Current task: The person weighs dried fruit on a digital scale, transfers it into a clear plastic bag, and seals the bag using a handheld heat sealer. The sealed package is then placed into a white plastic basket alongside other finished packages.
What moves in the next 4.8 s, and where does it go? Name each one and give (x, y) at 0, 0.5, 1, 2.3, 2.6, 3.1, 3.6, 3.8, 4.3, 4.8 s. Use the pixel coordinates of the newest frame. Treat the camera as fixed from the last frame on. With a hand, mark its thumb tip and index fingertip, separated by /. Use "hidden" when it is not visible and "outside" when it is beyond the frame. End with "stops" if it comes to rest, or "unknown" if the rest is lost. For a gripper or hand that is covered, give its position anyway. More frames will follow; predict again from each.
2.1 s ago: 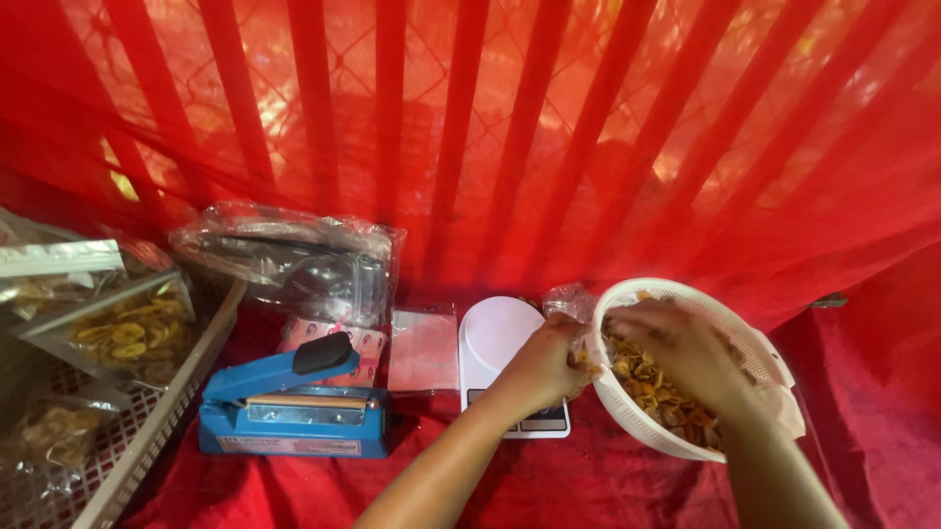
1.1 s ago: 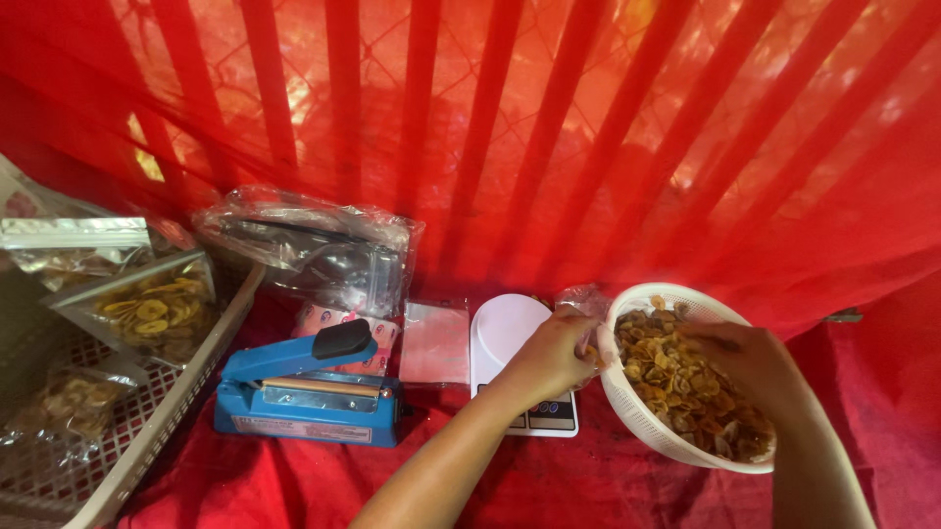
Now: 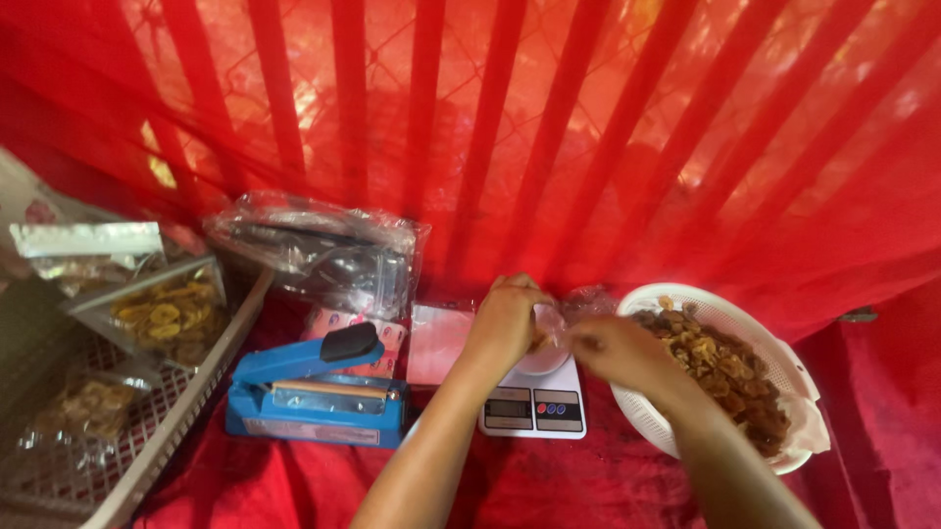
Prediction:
small clear plastic bag of dried fruit: (545, 335) (550, 325) (560, 324) (561, 329) (563, 329) (569, 336) (573, 341) (564, 336) stops
left hand: (537, 322)/(549, 306) (537, 312)/(553, 295) (551, 323)/(566, 298) (556, 330)/(572, 304) (556, 331)/(573, 306) (565, 338)/(580, 313) (569, 346)/(584, 322) (556, 335)/(574, 310) (561, 326)/(575, 305) (559, 327)/(573, 306)
right hand: (571, 345)/(562, 336) (671, 395)/(663, 365) (687, 364)/(683, 353) (741, 359)/(725, 352) (736, 358)/(724, 347) (714, 344)/(709, 339) (625, 333)/(620, 317) (676, 359)/(671, 348) (685, 408)/(671, 383) (668, 403)/(658, 382)

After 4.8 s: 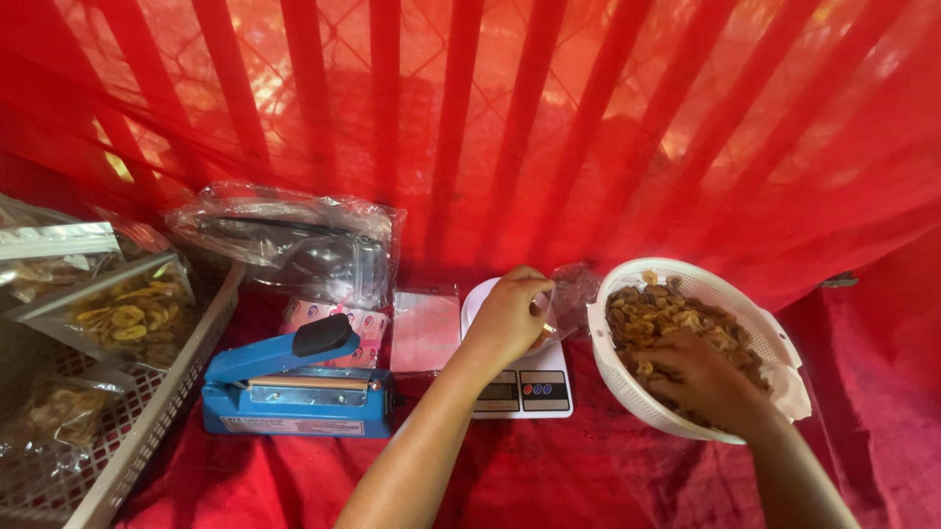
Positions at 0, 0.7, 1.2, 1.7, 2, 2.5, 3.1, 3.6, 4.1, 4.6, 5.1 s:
small clear plastic bag of dried fruit: (543, 319) (551, 322) (550, 324) (546, 333) (525, 308) (515, 311) (513, 318) (527, 317) (514, 329) (517, 327) (529, 266)
left hand: (538, 310)/(552, 288) (549, 314)/(561, 292) (546, 319)/(560, 293) (550, 321)/(562, 301) (510, 299)/(521, 291) (502, 310)/(510, 312) (493, 312)/(493, 312) (517, 343)/(514, 321) (479, 309)/(485, 302) (493, 314)/(485, 307) (512, 257)/(512, 240)
right hand: (652, 380)/(642, 359) (665, 399)/(674, 390) (663, 374)/(665, 367) (560, 329)/(549, 311) (551, 309)/(544, 298) (550, 327)/(543, 321) (600, 323)/(593, 310) (551, 355)/(539, 326) (556, 301)/(558, 303) (547, 312)/(553, 306) (561, 281)/(558, 254)

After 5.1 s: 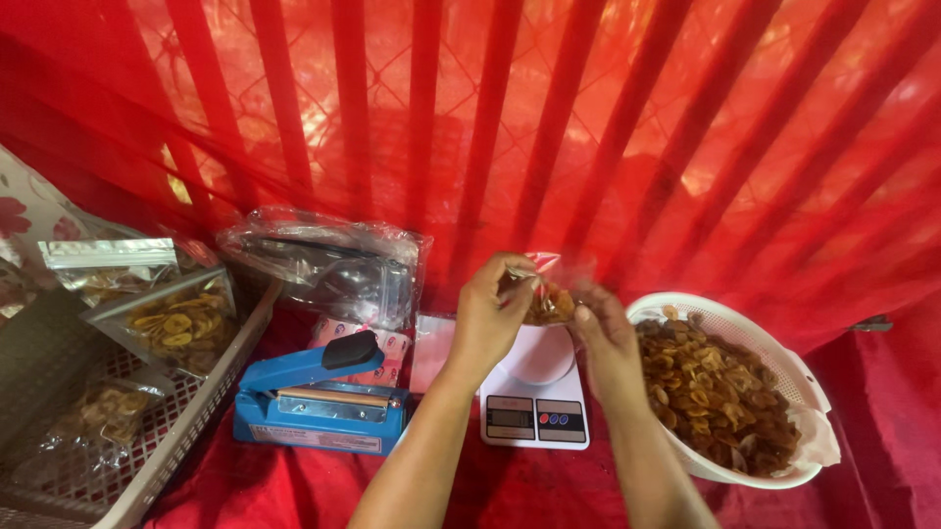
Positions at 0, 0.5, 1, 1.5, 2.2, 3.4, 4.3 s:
left hand: (532, 284)/(533, 268) (520, 268)/(500, 235) (527, 270)/(509, 241) (523, 267)/(514, 252) (521, 268)/(519, 260) (529, 273)/(537, 278) (538, 283)/(538, 284)
right hand: (579, 310)/(577, 284) (576, 319)/(569, 310) (569, 314)/(564, 308) (584, 313)/(580, 310) (587, 298)/(579, 298) (579, 270)/(563, 266) (600, 289)/(583, 287)

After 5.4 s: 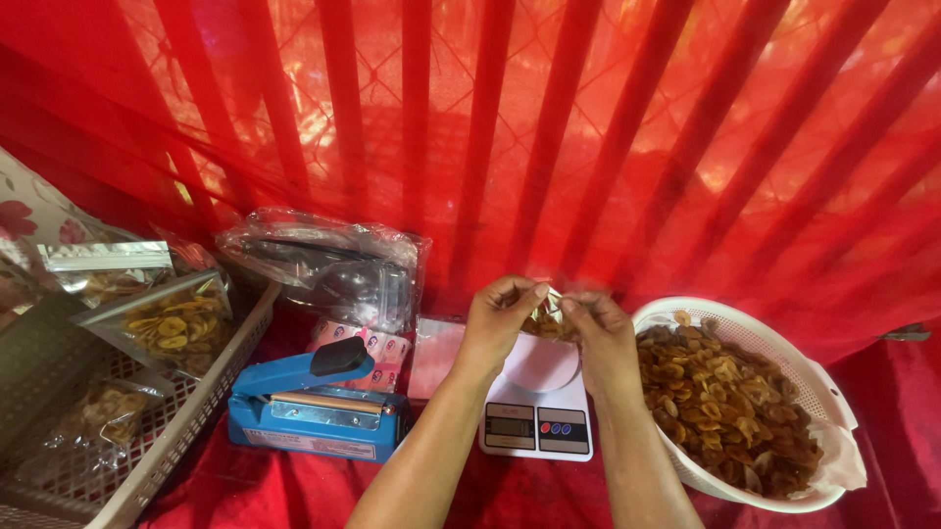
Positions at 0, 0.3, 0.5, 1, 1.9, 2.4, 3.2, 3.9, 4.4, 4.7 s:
small clear plastic bag of dried fruit: (550, 314) (547, 305) (548, 311) (540, 323) (462, 303) (307, 417) (304, 423) (297, 428) stops
left hand: (542, 288)/(545, 291) (530, 281)/(534, 291) (526, 284)/(532, 289) (526, 286)/(531, 286) (436, 373)/(426, 348) (280, 441)/(291, 407) (305, 452)/(299, 422) (295, 449)/(278, 425) (294, 444)/(264, 422) (294, 445)/(268, 426)
right hand: (570, 301)/(568, 295) (579, 295)/(569, 292) (582, 296)/(570, 292) (575, 299)/(562, 291) (472, 288)/(460, 285) (331, 418)/(309, 410) (318, 432)/(292, 390) (304, 436)/(258, 401) (307, 448)/(255, 402) (322, 450)/(285, 405)

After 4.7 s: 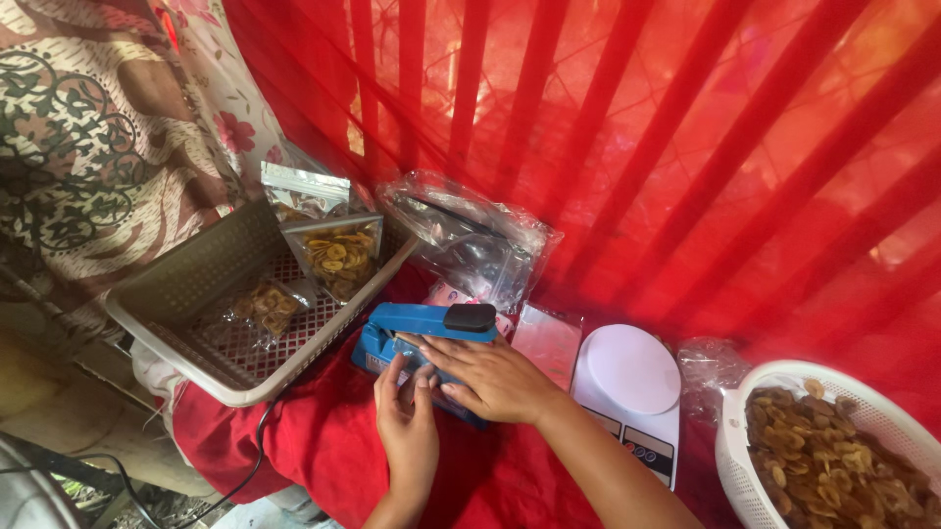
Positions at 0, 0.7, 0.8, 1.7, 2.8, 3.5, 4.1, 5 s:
left hand: (422, 380)/(403, 356) (436, 378)/(406, 354) (437, 380)/(405, 355) (440, 381)/(402, 350) (441, 381)/(401, 348) (436, 377)/(397, 346) (424, 378)/(397, 362) (439, 376)/(419, 360)
right hand: (448, 391)/(426, 344) (467, 417)/(451, 366) (468, 413)/(452, 360) (476, 365)/(463, 331) (479, 367)/(466, 335) (484, 373)/(470, 342) stops

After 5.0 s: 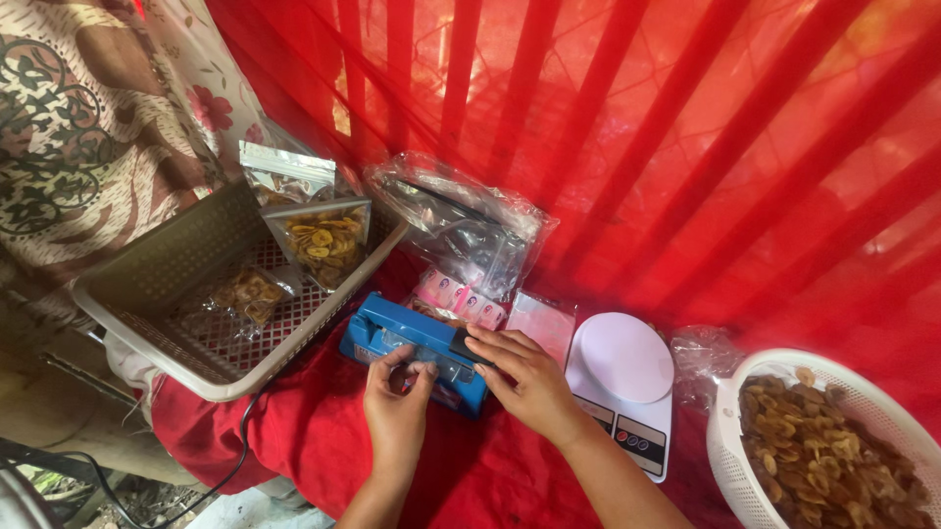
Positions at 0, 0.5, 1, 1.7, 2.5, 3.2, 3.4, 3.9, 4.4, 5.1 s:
small clear plastic bag of dried fruit: (426, 359) (428, 355) (433, 353) (422, 361) (429, 358) (426, 356) (429, 354) (495, 365) (621, 341) (614, 343)
left hand: (430, 368)/(410, 351) (430, 366)/(408, 351) (429, 358)/(408, 343) (432, 361)/(408, 347) (431, 357)/(437, 367) (431, 357)/(435, 370) (431, 357)/(435, 367) (501, 342)/(508, 354) (602, 320)/(577, 290) (592, 332)/(593, 328)
right hand: (479, 371)/(467, 341) (478, 365)/(464, 333) (471, 343)/(456, 313) (474, 372)/(457, 338) (473, 374)/(464, 345) (473, 371)/(462, 342) (473, 364)/(461, 333) (529, 390)/(528, 325) (635, 341)/(624, 326) (615, 342)/(603, 329)

